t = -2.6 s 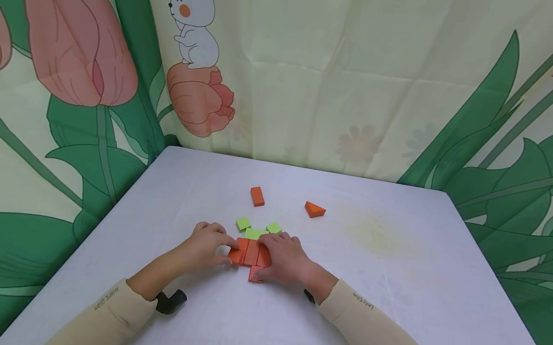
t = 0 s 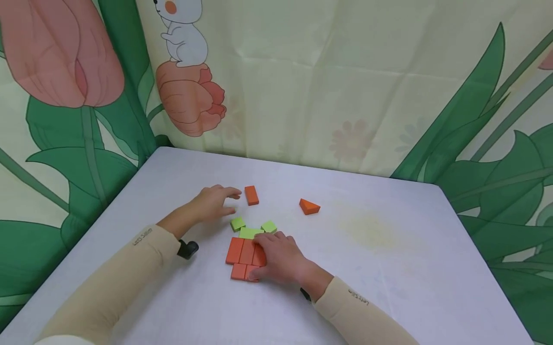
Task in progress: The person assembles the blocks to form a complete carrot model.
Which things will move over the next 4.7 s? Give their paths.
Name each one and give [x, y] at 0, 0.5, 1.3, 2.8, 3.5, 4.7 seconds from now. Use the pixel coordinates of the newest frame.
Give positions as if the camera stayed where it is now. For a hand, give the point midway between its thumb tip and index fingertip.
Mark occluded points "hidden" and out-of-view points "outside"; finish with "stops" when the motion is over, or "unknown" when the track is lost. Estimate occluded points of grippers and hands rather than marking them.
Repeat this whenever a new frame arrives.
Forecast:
orange rectangular block: [251, 196] [252, 195] [251, 200] [223, 261] [239, 290] [242, 288]
left hand: [241, 204] [252, 190] [248, 200] [219, 263] [235, 293] [252, 277]

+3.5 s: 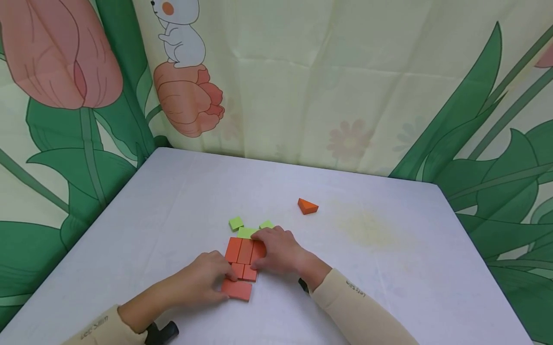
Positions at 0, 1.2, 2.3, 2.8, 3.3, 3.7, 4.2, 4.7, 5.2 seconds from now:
left hand: [233, 292] [250, 276] [245, 252] [244, 243] stops
right hand: [254, 253] [254, 253] [253, 253] [253, 253] [253, 253] [253, 253] [252, 253] [291, 213] [308, 208]

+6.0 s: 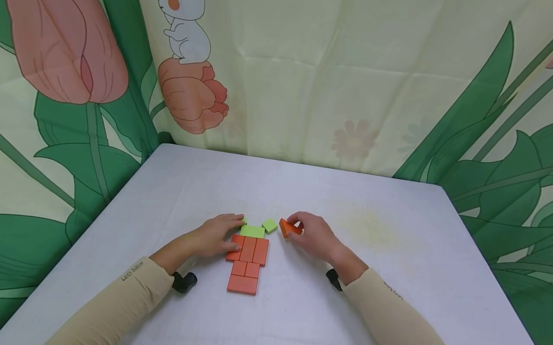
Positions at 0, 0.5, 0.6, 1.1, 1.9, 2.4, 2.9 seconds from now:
orange triangular block: [289, 228] [254, 269] [249, 276] [241, 294] stops
right hand: [291, 230] [256, 270] [251, 278] [242, 296] stops

